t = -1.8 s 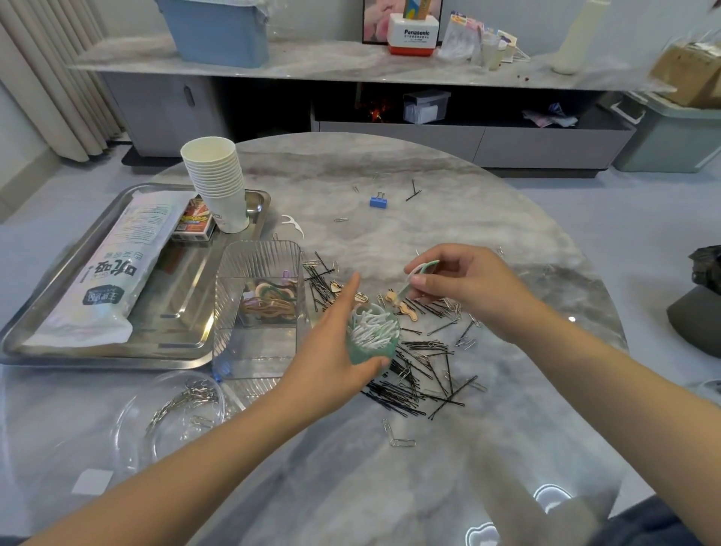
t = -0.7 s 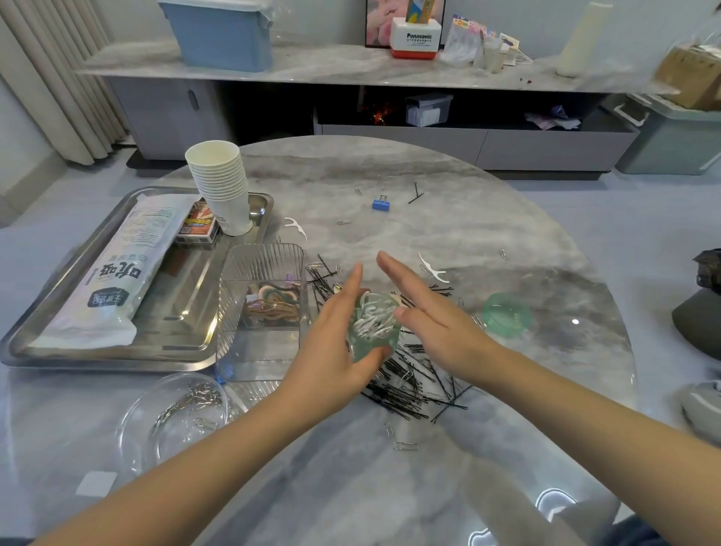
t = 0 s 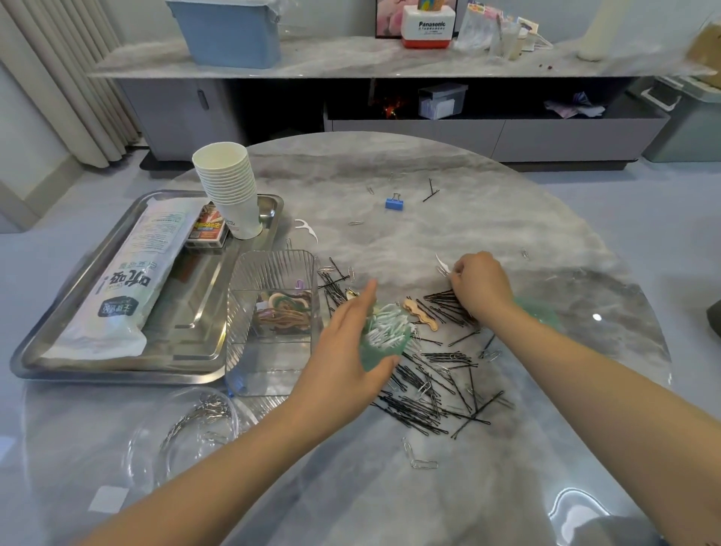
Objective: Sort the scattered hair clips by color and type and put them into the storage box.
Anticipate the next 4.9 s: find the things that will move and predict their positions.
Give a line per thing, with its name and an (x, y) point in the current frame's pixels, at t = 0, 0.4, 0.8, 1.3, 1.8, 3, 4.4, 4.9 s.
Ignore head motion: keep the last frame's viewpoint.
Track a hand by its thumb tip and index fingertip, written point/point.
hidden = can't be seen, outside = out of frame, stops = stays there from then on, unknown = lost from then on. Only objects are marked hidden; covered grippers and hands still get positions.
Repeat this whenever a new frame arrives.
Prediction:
green floss pick container: (385, 335) (385, 336) (384, 339) (387, 347) (374, 321) (267, 201) (389, 394) (386, 389)
white floss pick: (444, 267) (440, 281) (438, 284) (430, 306) hidden hidden hidden hidden
white floss pick: (306, 230) (306, 230) (306, 230) (306, 230) (306, 230) (311, 232) (403, 365) hidden
left hand: (400, 353)/(375, 270) (401, 354)/(373, 273) (401, 360)/(372, 276) (407, 370)/(376, 281) (400, 339)/(366, 255) (283, 218)/(246, 156) (407, 420)/(404, 328) (407, 402)/(382, 313)
right hand: (454, 273)/(457, 279) (449, 288)/(462, 291) (440, 292)/(448, 291) (428, 307)/(428, 301) (400, 316)/(371, 273) (318, 236)/(325, 235) (399, 369)/(386, 359) (400, 416)/(385, 335)

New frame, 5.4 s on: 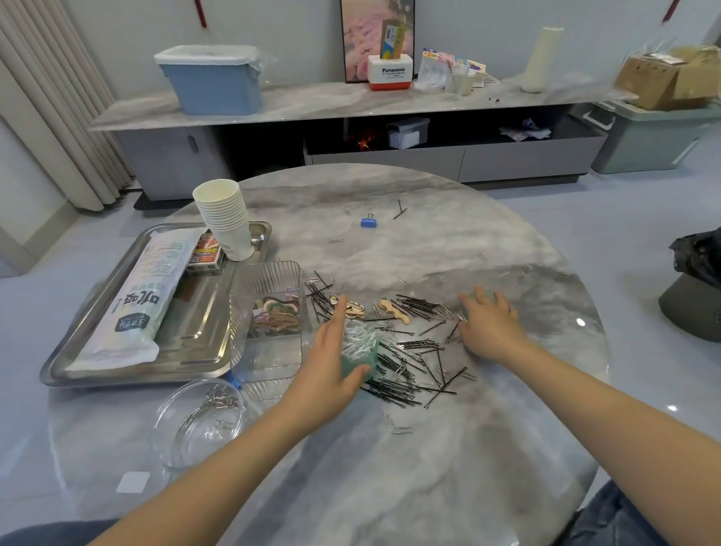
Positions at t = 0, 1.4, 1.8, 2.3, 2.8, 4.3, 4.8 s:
green floss pick container: (358, 350) (367, 357) (366, 357) (364, 357) (371, 354) (292, 293) (180, 219)
green domed lid: hidden (375, 329) (373, 333) (374, 335) (382, 331) (288, 265) (173, 203)
left hand: (374, 361)/(343, 289) (383, 371)/(379, 320) (373, 368)/(377, 316) (388, 370)/(354, 301) (387, 365)/(381, 304) (300, 263)/(313, 254) (197, 235)/(180, 202)
right hand: (462, 318)/(459, 293) (361, 352)/(382, 319) (361, 358)/(362, 297) (362, 355)/(360, 298) (362, 350)/(361, 296) (295, 247)/(288, 275) (171, 182)/(182, 214)

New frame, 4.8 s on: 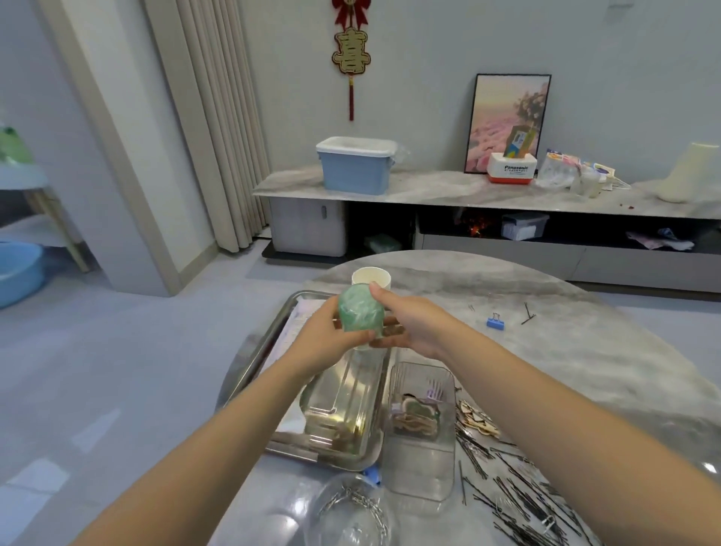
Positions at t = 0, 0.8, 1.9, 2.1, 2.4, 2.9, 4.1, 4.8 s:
green floss pick container: (360, 314) (366, 337) stops
green domed lid: (359, 299) (365, 323) (369, 328) stops
cream and black patterned hair clip: (478, 419) (478, 419) (478, 419) (472, 416) (481, 427) hidden (423, 397) hidden
left hand: (374, 333)/(364, 299) (369, 344)/(359, 329) (427, 418)/(415, 365) (443, 409)/(418, 361) (444, 406)/(423, 363) (449, 411)/(431, 367) (424, 389)/(429, 385) (447, 390)/(452, 388)
right hand: (366, 285)/(360, 308) (376, 330)/(386, 335) (499, 420)/(490, 397) (469, 428)/(471, 404) (479, 440)/(489, 427) (521, 440)/(515, 439) (449, 359)/(446, 366) (506, 398)/(487, 391)

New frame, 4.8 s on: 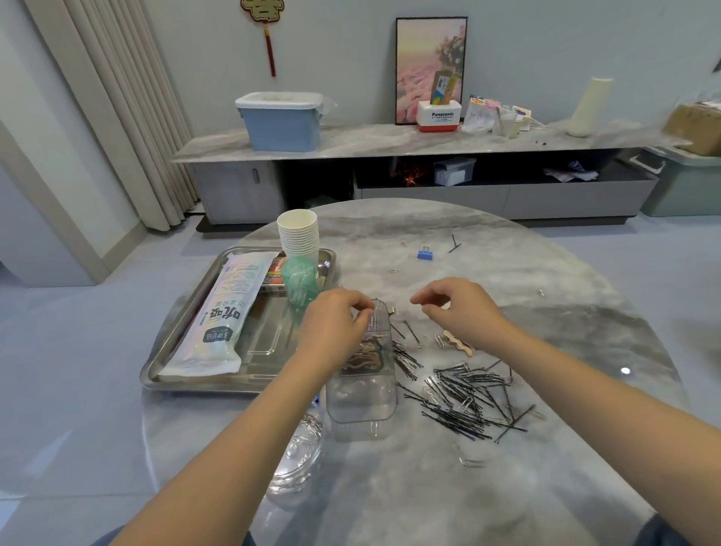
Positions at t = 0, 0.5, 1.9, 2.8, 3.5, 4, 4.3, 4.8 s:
clear rectangular storage box: (363, 364) (363, 364) (363, 364) (389, 343) (562, 304) (564, 289) stops
beige wavy hair clip: (456, 342) (469, 330) (437, 300) hidden hidden hidden hidden hidden
bunch of black bobby pins: (454, 243) (454, 243) (454, 243) (454, 243) (454, 243) (454, 243) (456, 240) (469, 251)
left hand: (370, 304)/(376, 302) (408, 320)/(412, 314) (400, 306)/(402, 297) (359, 291)/(356, 277) (536, 283)/(539, 265) (489, 247)/(495, 250) (463, 244)/(449, 247) (456, 252)/(454, 249)
right hand: (425, 303)/(409, 300) (459, 345)/(460, 345) (409, 316)/(408, 312) (417, 327)/(410, 335) (592, 283)/(583, 293) (527, 234)/(523, 227) (501, 247)/(499, 249) (501, 245)/(499, 248)

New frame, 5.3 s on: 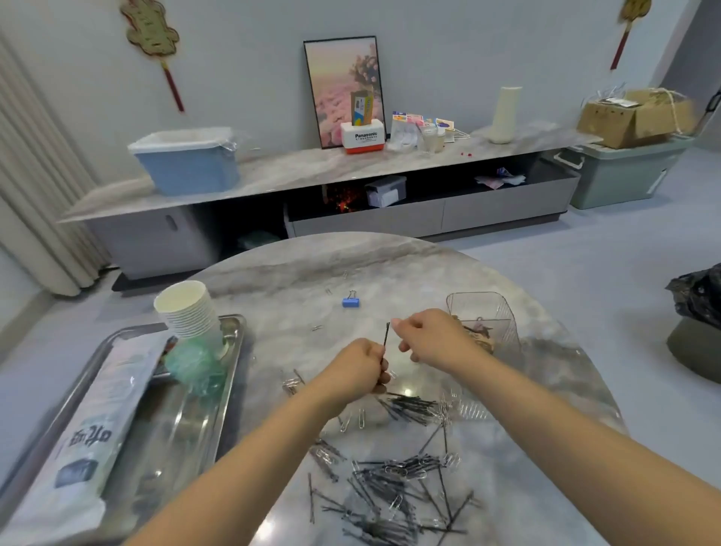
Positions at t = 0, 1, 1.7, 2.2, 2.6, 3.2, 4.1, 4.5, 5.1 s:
blue binder clip: (350, 302) (350, 304) (379, 344) (467, 334) (475, 350) (463, 381) stops
bunch of black bobby pins: (385, 339) (398, 367) (419, 362) (521, 366) (520, 356) (465, 415) (408, 538) (406, 521) (390, 521)
left hand: (380, 348)/(386, 361) (341, 314)/(351, 296) (388, 345)/(391, 334) (472, 340)/(489, 320) (472, 350)/(496, 332) (421, 399)/(434, 385) (360, 545)/(358, 531) (339, 529)/(348, 535) (352, 508)/(365, 505)
right hand: (393, 319)/(395, 339) (397, 349)/(393, 355) (415, 347)/(412, 355) (512, 351)/(516, 363) (515, 340)/(517, 349) (453, 405)/(444, 419) outside (393, 539)/outside (368, 496)/(351, 509)

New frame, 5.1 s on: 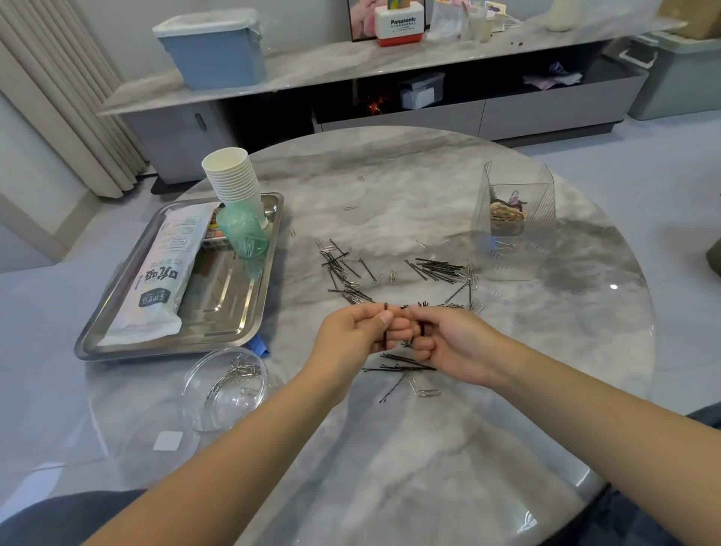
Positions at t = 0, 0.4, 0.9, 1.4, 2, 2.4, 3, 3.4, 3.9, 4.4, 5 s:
bunch of black bobby pins: (421, 326) (427, 332) (443, 348) (448, 347) (429, 343) (438, 351) (415, 345) (450, 343) (463, 332) (462, 336) (451, 355)
left hand: (390, 314)/(401, 312) (395, 326)/(392, 325) (407, 380)/(402, 345) (387, 359)/(384, 347) (418, 340)/(407, 338) (372, 370)/(372, 373) (396, 335)/(385, 358) (396, 347)/(395, 339) (409, 368)/(408, 356) (382, 357)/(395, 355) (371, 353)/(380, 343)
right hand: (403, 311)/(388, 316) (410, 319)/(403, 330) (420, 323)/(418, 339) (436, 322)/(425, 338) (411, 324)/(403, 324) (423, 326)/(416, 332) (406, 317)/(396, 333) (428, 319)/(428, 327) (447, 308)/(443, 316) (446, 310)/(439, 317) (436, 333)/(430, 338)

